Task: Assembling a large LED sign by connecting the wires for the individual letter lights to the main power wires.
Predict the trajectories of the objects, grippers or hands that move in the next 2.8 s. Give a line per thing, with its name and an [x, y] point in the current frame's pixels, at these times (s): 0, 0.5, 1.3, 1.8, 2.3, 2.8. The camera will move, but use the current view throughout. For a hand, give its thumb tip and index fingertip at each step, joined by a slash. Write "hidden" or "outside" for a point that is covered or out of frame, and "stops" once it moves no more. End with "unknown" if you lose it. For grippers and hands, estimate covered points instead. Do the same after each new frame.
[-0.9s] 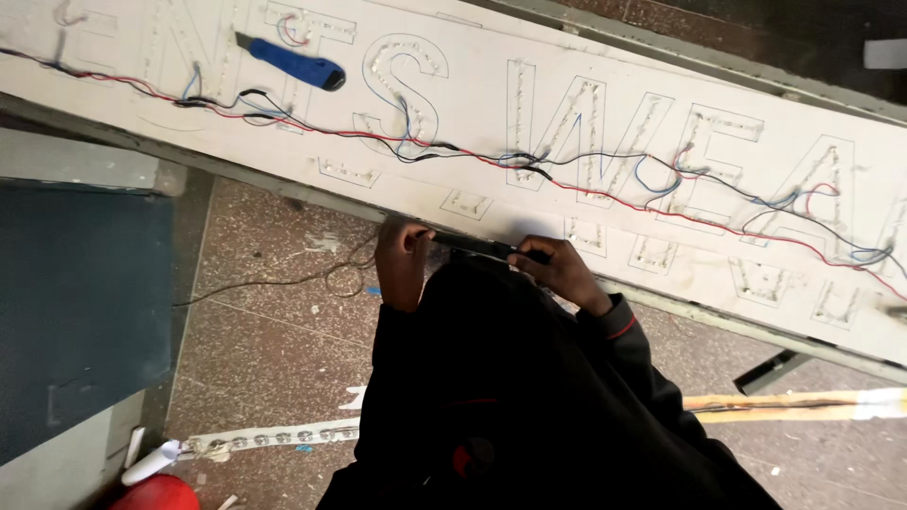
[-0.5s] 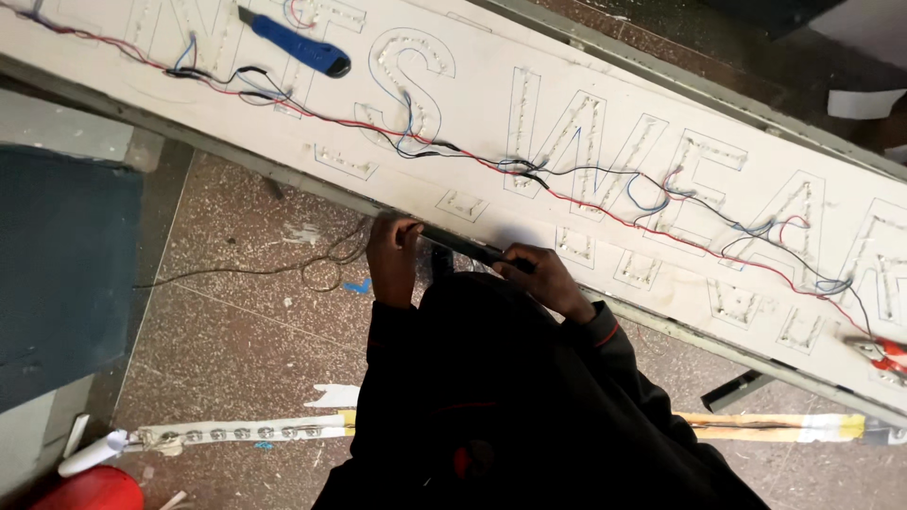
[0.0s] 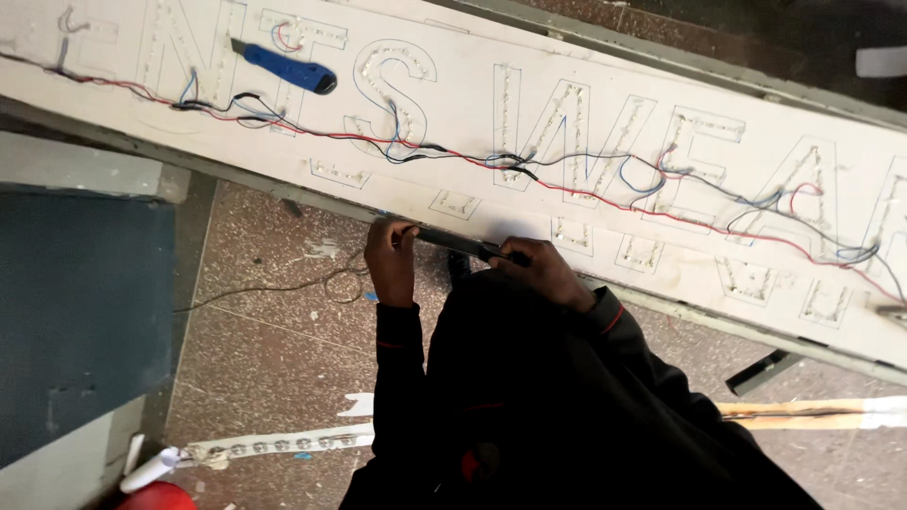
left hand: [419, 227]/[410, 228] [428, 250]/[424, 221] [465, 270]/[475, 238] [473, 266]/[487, 235] [486, 264]/[500, 237] [514, 269]/[517, 242]
right hand: [494, 266]/[500, 264] [494, 262]/[499, 264] [503, 262]/[500, 267] [531, 275]/[523, 277] [526, 274]/[531, 279] [554, 280]/[550, 281]

